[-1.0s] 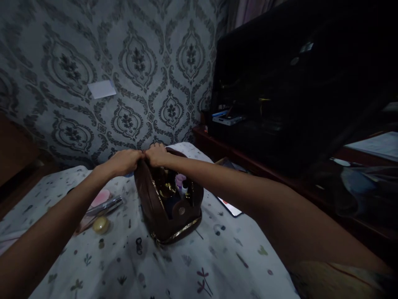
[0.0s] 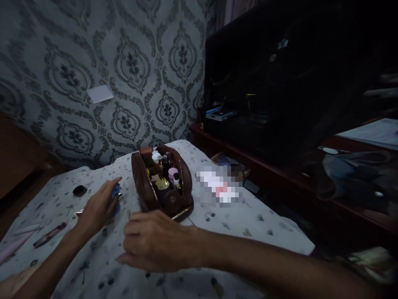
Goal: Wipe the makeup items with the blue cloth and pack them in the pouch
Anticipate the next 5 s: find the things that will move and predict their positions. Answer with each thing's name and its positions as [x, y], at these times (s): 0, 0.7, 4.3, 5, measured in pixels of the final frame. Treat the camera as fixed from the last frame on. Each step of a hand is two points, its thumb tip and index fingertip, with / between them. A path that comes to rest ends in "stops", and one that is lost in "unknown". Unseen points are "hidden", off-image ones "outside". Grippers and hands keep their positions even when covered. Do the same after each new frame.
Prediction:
blue cloth: [116, 198] [105, 245] [99, 264] [113, 245]
red lip gloss with pale cap: [50, 235] [50, 235] [110, 244] [117, 224]
left hand: [116, 194]/[121, 179] [103, 245]/[112, 232] [109, 240]/[110, 243] [123, 246]/[118, 222]
right hand: [113, 266]/[133, 252] [114, 245]/[110, 232] [116, 231]/[106, 232] [116, 228]/[116, 218]

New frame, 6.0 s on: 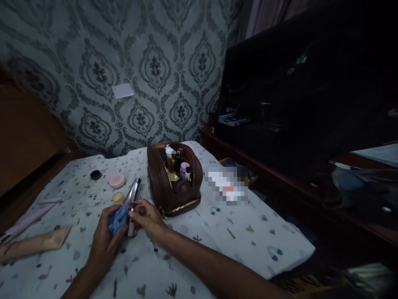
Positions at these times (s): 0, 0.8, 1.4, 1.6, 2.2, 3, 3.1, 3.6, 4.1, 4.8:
blue cloth: [118, 220] [114, 231] [115, 222] [120, 228] [112, 220] [118, 228] [118, 228] [115, 228] stops
red lip gloss with pale cap: [132, 220] [128, 216] [124, 231] [131, 213] [129, 209] [131, 212] [131, 212] [130, 212] [131, 216] [133, 213]
left hand: [124, 222]/[121, 209] [126, 225]/[126, 218] [120, 221]/[120, 209] [130, 228]/[130, 210] [122, 212]/[123, 209] [122, 224]/[128, 213] [121, 225]/[129, 214] [115, 228]/[123, 217] [116, 221]/[120, 213] [111, 227]/[120, 222]
right hand: [127, 212]/[130, 206] [133, 205]/[133, 202] [123, 218]/[127, 212] [126, 215]/[131, 210] [130, 205]/[137, 204] [126, 218]/[131, 212] [126, 217]/[133, 211] [126, 221]/[125, 209] [121, 225]/[128, 216] [125, 220]/[129, 211]

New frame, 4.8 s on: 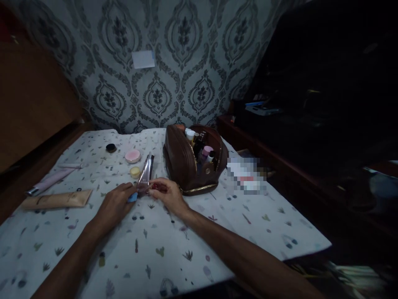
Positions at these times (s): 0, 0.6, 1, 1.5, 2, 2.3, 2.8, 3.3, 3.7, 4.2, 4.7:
blue cloth: [133, 197] [141, 201] [133, 195] [130, 192] [140, 199] [132, 192] [130, 189] [131, 190] [132, 191] [137, 195] [135, 193]
left hand: [132, 197]/[139, 194] [144, 196]/[150, 191] [133, 195]/[140, 191] [128, 192]/[133, 190] [143, 196]/[149, 192] [135, 190]/[138, 192] [132, 188]/[136, 185] [133, 187]/[137, 185] [137, 187]/[140, 185] [140, 192]/[144, 186] [143, 192]/[144, 181]

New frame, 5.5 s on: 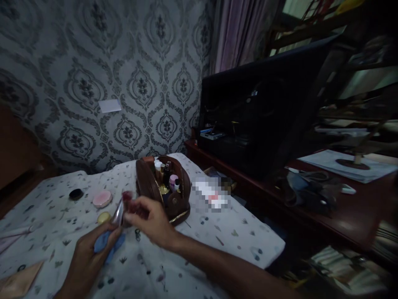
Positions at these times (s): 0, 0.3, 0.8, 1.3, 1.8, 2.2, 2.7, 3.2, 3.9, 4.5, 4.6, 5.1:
blue cloth: [106, 243] [158, 198] [169, 192] [170, 193] [170, 193] [170, 192] [168, 191] [122, 209] [117, 229] [116, 221] [108, 226] [99, 226]
red lip gloss with pale cap: [126, 208] [166, 157] [171, 163] hidden hidden hidden hidden hidden hidden hidden hidden hidden
left hand: [123, 230]/[121, 232] [156, 194]/[171, 184] [161, 188]/[178, 182] [161, 188]/[176, 184] [161, 189]/[175, 185] [162, 189]/[172, 187] [163, 191]/[176, 183] [127, 199]/[129, 196] [119, 224]/[127, 216] [120, 217]/[122, 212] [110, 219]/[116, 212] [103, 220]/[107, 208]
right hand: [125, 214]/[127, 210] [165, 160]/[166, 161] [173, 166]/[171, 161] [172, 177]/[174, 171] [175, 177]/[175, 174] [174, 177]/[173, 175] [178, 167]/[177, 170] [164, 233]/[171, 240] [171, 182]/[169, 186] [130, 233]/[121, 237] [125, 240]/[117, 242] [112, 233]/[106, 232]

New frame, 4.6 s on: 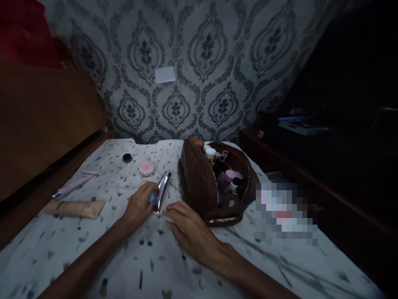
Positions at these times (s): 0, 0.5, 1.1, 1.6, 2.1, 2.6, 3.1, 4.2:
blue cloth: [152, 198] [143, 193] [133, 189] [125, 186] [118, 184] [134, 220] [151, 212] hidden
slim white cosmetic stick: [90, 172] [90, 172] [90, 172] [105, 170] [121, 169] [146, 208] [163, 214] [147, 205]
left hand: [154, 192]/[159, 188] [148, 190]/[151, 180] [137, 184]/[138, 180] [102, 178]/[100, 172] [121, 171]/[122, 163] [134, 191]/[131, 203] [153, 221]/[155, 215] unknown
right hand: [168, 222]/[161, 220] [155, 207]/[150, 203] [155, 209]/[152, 203] [154, 208]/[150, 205] [154, 209]/[151, 208] [145, 225]/[143, 209] [144, 223]/[152, 223] [144, 220]/[147, 218]

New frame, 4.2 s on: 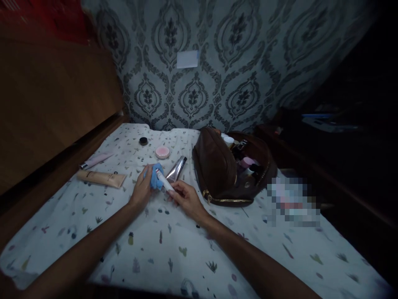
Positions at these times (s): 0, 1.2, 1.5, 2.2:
blue cloth: hidden [164, 188] [164, 186] [156, 181]
slim white cosmetic stick: [165, 182] [175, 185] [175, 189] [171, 184]
right hand: [167, 191]/[168, 191] [168, 191]/[173, 188] [171, 187]/[170, 183] [179, 177]/[183, 184]

